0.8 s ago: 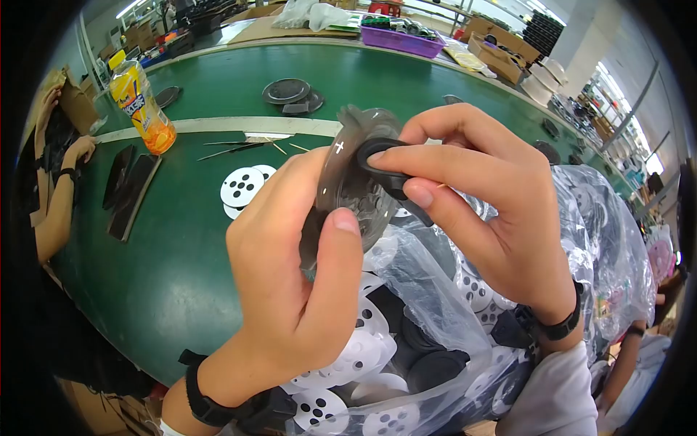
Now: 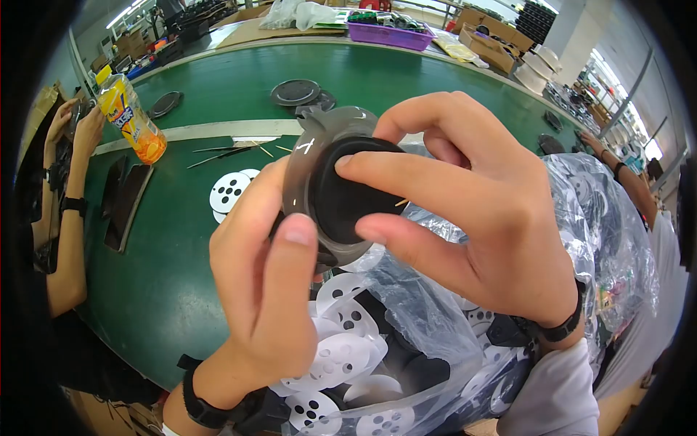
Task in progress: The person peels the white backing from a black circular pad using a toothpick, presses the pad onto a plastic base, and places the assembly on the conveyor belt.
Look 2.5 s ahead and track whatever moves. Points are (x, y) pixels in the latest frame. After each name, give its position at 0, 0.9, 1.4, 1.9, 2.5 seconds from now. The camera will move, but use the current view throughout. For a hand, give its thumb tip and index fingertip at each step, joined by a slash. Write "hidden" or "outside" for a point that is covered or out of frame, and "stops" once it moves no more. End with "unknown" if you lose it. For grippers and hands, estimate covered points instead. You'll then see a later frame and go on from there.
translucent gray round plastic base: (332, 185) (337, 187) (348, 189) (390, 152) (524, 86)
black circular pad: (357, 189) (358, 189) (352, 193) (394, 149) (525, 85)
left hand: (299, 220)/(319, 160) (296, 195)/(318, 156) (308, 175)/(310, 153) (271, 144)/(305, 125) (294, 166)/(317, 202)
right hand: (395, 213)/(369, 173) (401, 170)/(399, 141) (401, 141)/(414, 142) (423, 111)/(426, 141) (463, 118)/(452, 130)

